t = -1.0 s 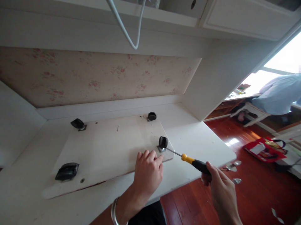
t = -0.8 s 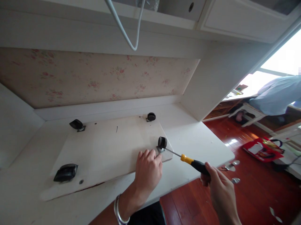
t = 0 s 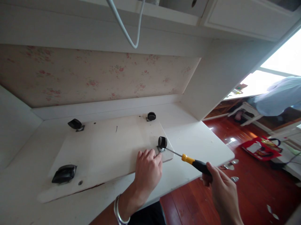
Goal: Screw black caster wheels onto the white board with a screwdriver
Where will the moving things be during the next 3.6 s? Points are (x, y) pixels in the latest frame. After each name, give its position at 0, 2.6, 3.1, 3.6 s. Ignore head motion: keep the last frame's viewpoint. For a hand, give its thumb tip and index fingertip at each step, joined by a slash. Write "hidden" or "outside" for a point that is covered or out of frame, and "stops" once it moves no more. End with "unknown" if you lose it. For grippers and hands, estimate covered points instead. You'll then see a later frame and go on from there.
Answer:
yellow and black screwdriver: (192, 161) hidden hidden (185, 148)

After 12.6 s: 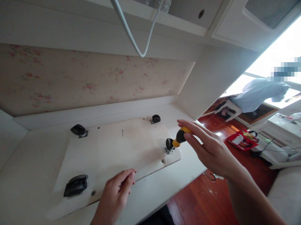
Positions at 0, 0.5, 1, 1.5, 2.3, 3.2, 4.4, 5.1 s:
right hand: (187, 136)/(179, 122) (186, 137)/(178, 125) (185, 138)/(176, 126) (187, 139)/(179, 123) (187, 141)/(179, 127) (181, 141)/(183, 129) (189, 145)/(182, 128) (184, 143)/(177, 128)

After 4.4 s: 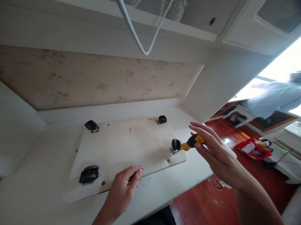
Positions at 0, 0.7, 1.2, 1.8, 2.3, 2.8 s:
right hand: (197, 144)/(190, 128) (193, 142)/(186, 127) stops

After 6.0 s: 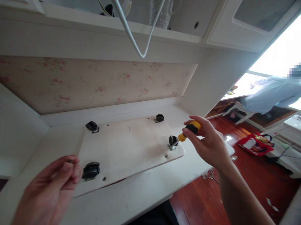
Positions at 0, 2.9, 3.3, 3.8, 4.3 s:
yellow and black screwdriver: (186, 133) (184, 135) (172, 134) (168, 135) (165, 132)
right hand: (184, 131)/(189, 118) (188, 131)/(192, 124) (173, 133)/(172, 124) (170, 133)/(168, 125) (169, 127)/(163, 118)

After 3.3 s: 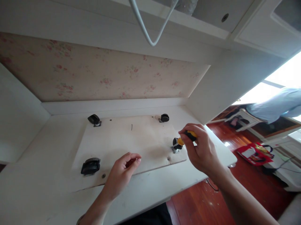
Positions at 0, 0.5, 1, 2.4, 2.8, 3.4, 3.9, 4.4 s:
yellow and black screwdriver: (183, 139) (179, 139) (175, 136) (177, 133) (175, 132) (175, 132) (179, 134) (176, 134)
right hand: (184, 138)/(185, 128) (180, 137)/(180, 129) (181, 131)/(175, 121) (173, 128)/(166, 119) (169, 129)/(167, 120) (171, 129)/(165, 118) (174, 130)/(171, 119) (173, 130)/(166, 118)

